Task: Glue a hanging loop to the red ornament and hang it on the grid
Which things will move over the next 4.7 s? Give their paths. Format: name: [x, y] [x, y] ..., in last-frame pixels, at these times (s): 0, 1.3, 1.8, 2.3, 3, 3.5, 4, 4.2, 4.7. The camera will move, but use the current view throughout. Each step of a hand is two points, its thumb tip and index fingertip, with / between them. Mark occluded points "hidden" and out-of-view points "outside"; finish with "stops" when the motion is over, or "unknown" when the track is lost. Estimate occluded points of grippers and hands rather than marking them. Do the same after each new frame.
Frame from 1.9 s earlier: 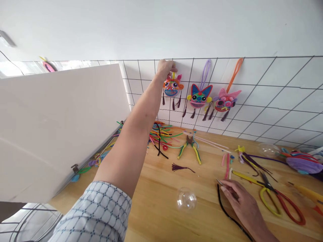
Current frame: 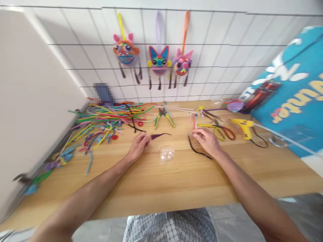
red pipe-cleaner ornament with purple back and blue loop: [235, 106] [235, 106] [235, 106] [238, 99] [244, 85] [180, 120] [168, 129] [170, 127] [164, 114]
left hand: [152, 134]/[148, 142] [162, 131]/[161, 136] [157, 129]/[156, 139] [157, 129]/[158, 138] [158, 128]/[158, 139] [152, 122]/[156, 121] [152, 115]/[153, 120] [159, 108]/[158, 115] [169, 95]/[164, 101]

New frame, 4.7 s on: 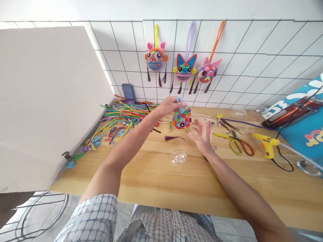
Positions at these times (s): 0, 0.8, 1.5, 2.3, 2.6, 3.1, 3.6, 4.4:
red pipe-cleaner ornament with purple back and blue loop: [181, 119] [192, 123] [187, 127] [183, 132] [182, 134] stops
left hand: [190, 103]/[184, 107] [192, 129]/[190, 117] [188, 136]/[186, 123] [182, 119]/[183, 121] [184, 122]/[184, 120] [185, 128]/[190, 128] [184, 128]/[186, 133] [186, 127]/[187, 132]
right hand: [188, 133]/[195, 120] [190, 127]/[194, 125] [192, 127]/[190, 126] [183, 134]/[186, 130] [182, 136]/[184, 131] [185, 131]/[188, 126] [188, 127]/[187, 127] [189, 125]/[185, 125]

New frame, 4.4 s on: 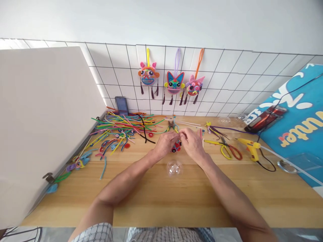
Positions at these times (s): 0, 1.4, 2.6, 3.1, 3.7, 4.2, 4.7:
red pipe-cleaner ornament with purple back and blue loop: [176, 145] [169, 135] [164, 131] [163, 132] [169, 140] [177, 150] [178, 152]
yellow hot glue gun: [251, 147] [251, 147] [251, 147] [251, 147] [250, 144] [222, 132] [208, 133]
short black pipe cleaner: hidden [203, 167] [204, 159] stops
left hand: [180, 136]/[181, 142] [173, 122]/[172, 126] [165, 116]/[164, 120] [164, 116]/[163, 119] [175, 124]/[175, 127] [185, 140]/[186, 142] [183, 148]/[187, 148]
right hand: [183, 134]/[179, 135] [203, 138]/[201, 137] [203, 150]/[202, 151] [220, 150]/[220, 151] [248, 149]/[249, 148] [213, 138]/[221, 138] [208, 140]/[214, 140]

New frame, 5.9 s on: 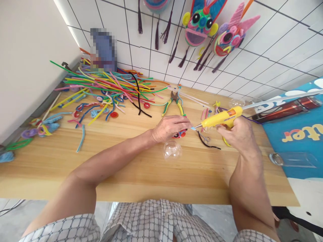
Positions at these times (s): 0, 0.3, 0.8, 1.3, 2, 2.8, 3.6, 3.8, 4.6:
red pipe-cleaner ornament with purple back and blue loop: [180, 133] [179, 133] [180, 129] [183, 126] [215, 120] [235, 97] [270, 32] [267, 33] [268, 35]
yellow hot glue gun: [224, 118] [223, 118] [261, 124] [255, 136] stops
left hand: [186, 129]/[193, 128] [185, 127]/[193, 126] [189, 122]/[190, 121] [193, 113]/[187, 116] [245, 94]/[231, 96] [234, 92]/[228, 91] [183, 110]/[183, 114] stops
right hand: [219, 126]/[227, 129] [217, 125]/[223, 127] [249, 127]/[253, 131] [248, 141]/[251, 143] [225, 98]/[225, 95] [261, 71]/[259, 72] outside outside outside

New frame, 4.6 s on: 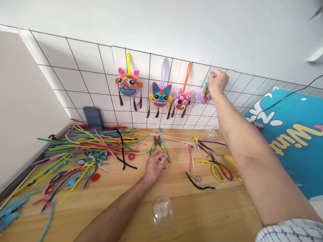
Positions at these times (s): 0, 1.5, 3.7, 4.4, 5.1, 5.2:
right hand: [210, 76]/[208, 70] [205, 83]/[208, 72] [206, 74]/[207, 73] [203, 78]/[207, 72] [208, 74]/[209, 71] [208, 73]/[209, 71]

